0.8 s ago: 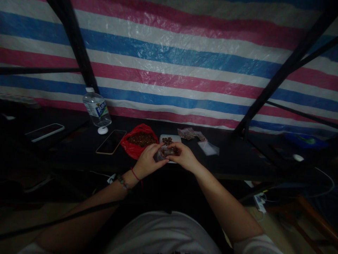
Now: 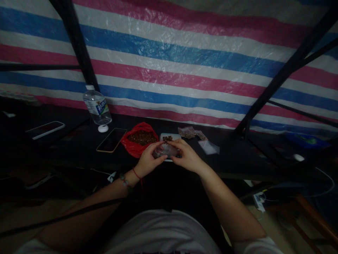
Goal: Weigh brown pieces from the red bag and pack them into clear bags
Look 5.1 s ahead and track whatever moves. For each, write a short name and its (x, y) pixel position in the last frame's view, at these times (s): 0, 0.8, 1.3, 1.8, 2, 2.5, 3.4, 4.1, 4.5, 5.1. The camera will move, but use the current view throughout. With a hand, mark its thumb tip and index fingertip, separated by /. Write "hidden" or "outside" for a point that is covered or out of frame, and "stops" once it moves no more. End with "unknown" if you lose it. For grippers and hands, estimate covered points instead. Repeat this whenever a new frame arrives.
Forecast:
small clear zip bag: (165, 151) (154, 145) (157, 147) (159, 150) (159, 150) (160, 153) (149, 139) stops
left hand: (166, 156)/(164, 142) (159, 146)/(157, 138) (163, 151)/(161, 141) (163, 153)/(162, 143) (164, 155)/(163, 143) (166, 156)/(163, 148) (156, 140)/(151, 137) stops
right hand: (173, 156)/(166, 142) (172, 135)/(171, 134) (166, 140)/(165, 141) (170, 144)/(167, 140) (171, 141)/(167, 138) (172, 140)/(167, 138) (150, 137)/(148, 135) (167, 129)/(163, 129) (166, 138)/(166, 138) (175, 144)/(173, 139)

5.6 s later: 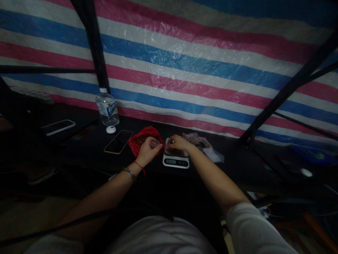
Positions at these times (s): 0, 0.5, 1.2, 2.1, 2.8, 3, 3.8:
portion of brown pieces: (174, 146) (178, 148) (175, 146) (155, 138) hidden hidden hidden
left hand: (161, 145)/(156, 142) (160, 144)/(156, 142) (163, 140)/(158, 134) (163, 144)/(158, 138) (163, 142)/(158, 135) (161, 140)/(156, 137) (160, 141)/(158, 138)
right hand: (168, 146)/(168, 145) (177, 142)/(175, 143) (177, 147)/(172, 146) (158, 139)/(152, 137) (155, 135)/(150, 138) (169, 127)/(164, 128) (178, 152)/(175, 150)

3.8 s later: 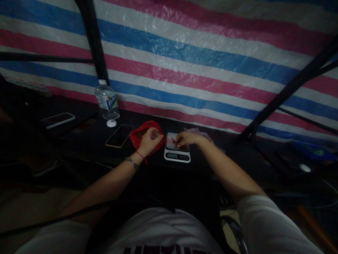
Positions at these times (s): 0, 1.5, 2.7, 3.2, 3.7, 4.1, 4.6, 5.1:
small clear zip bag: (155, 134) (156, 136) (156, 137) (160, 141) (177, 165) (171, 165) (170, 163) (161, 165)
left hand: (162, 136)/(159, 133) (164, 137)/(160, 133) (164, 140)/(160, 137) (169, 145)/(167, 140) (184, 177)/(186, 167) (177, 177)/(179, 167) (176, 175)/(179, 166) (165, 152)/(174, 156)
right hand: (179, 147)/(176, 145) (176, 135)/(173, 136) (175, 137)/(171, 137) (161, 142)/(158, 143) (186, 141)/(183, 141) (181, 142)/(180, 142) (163, 133)/(159, 133) (171, 160)/(168, 156)

